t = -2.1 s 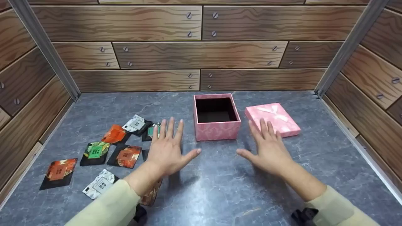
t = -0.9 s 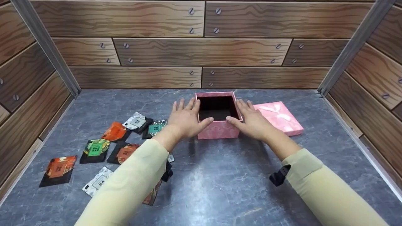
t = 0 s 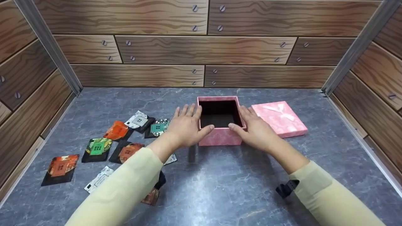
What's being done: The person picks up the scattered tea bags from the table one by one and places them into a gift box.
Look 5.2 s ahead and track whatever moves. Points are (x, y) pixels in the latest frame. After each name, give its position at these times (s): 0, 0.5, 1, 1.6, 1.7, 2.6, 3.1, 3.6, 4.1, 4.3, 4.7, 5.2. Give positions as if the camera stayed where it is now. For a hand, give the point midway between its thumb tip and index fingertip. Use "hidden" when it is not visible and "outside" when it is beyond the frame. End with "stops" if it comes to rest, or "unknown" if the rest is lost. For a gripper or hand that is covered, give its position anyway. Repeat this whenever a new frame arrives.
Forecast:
open pink gift box: (220, 121) (218, 130) (217, 139) (217, 150) (218, 152) (218, 156) stops
left hand: (212, 119) (210, 129) (208, 139) (207, 149) (207, 151) (207, 156) (207, 155) (207, 155) (187, 137) (160, 125) (103, 122) (72, 149)
right hand: (239, 118) (239, 129) (238, 139) (239, 150) stops

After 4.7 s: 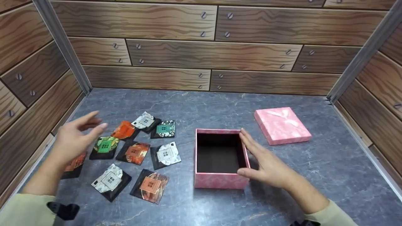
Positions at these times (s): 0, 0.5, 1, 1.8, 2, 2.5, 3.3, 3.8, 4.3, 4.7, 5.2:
red-orange and black tea bag: (73, 166) (73, 166) (73, 166) (70, 163) (70, 162) (63, 152) (133, 119) (176, 124) (205, 132) (215, 137) (223, 147)
left hand: (112, 121) (81, 146) (82, 160) (84, 162) (82, 161) (76, 149) (140, 119) (182, 124) (210, 131) (220, 136) (230, 146)

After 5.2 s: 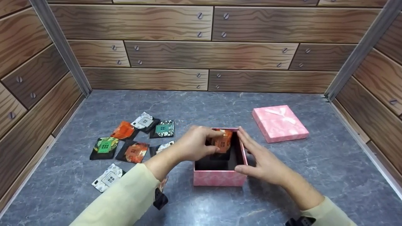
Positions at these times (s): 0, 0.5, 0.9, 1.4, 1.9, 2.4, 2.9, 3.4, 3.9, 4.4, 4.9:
red-orange and black tea bag: (220, 144) (222, 147) (224, 148) (226, 148) (226, 151) (226, 153) (223, 156) stops
left hand: (228, 144) (231, 147) (230, 152) (231, 151) (230, 153) (225, 155) (229, 149) (204, 122) (145, 117) (115, 128) (110, 139)

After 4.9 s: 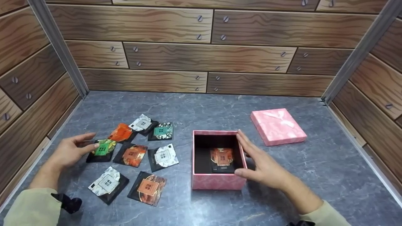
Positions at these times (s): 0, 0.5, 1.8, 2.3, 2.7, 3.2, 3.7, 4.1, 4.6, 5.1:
green and black tea bag: (102, 151) (102, 151) (102, 149) (102, 149) (102, 149) (100, 149) (99, 150) (96, 149) (111, 119) (176, 119)
left hand: (107, 141) (109, 146) (109, 148) (109, 149) (109, 149) (109, 147) (109, 148) (104, 147) (117, 121) (177, 121)

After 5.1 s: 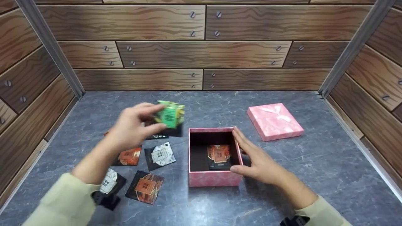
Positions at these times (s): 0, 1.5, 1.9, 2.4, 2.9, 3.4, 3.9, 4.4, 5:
green and black tea bag: (169, 118) (220, 148) (222, 149) (223, 151) (222, 154) stops
left hand: (172, 119) (225, 150) (222, 154) (219, 156) (218, 155) (220, 138) (171, 118) (126, 134) (111, 163)

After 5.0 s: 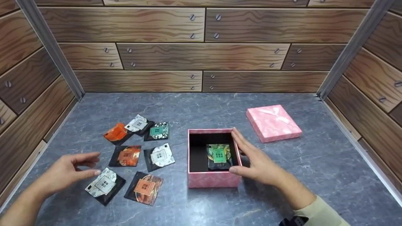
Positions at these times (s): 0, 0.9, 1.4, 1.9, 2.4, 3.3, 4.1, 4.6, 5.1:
white and black tea bag: (105, 185) (105, 185) (107, 183) (107, 180) (105, 172) (107, 146) (144, 129) (168, 121) (191, 123)
left hand: (110, 164) (115, 178) (116, 178) (114, 180) (110, 170) (109, 144) (145, 129) (169, 119) (194, 123)

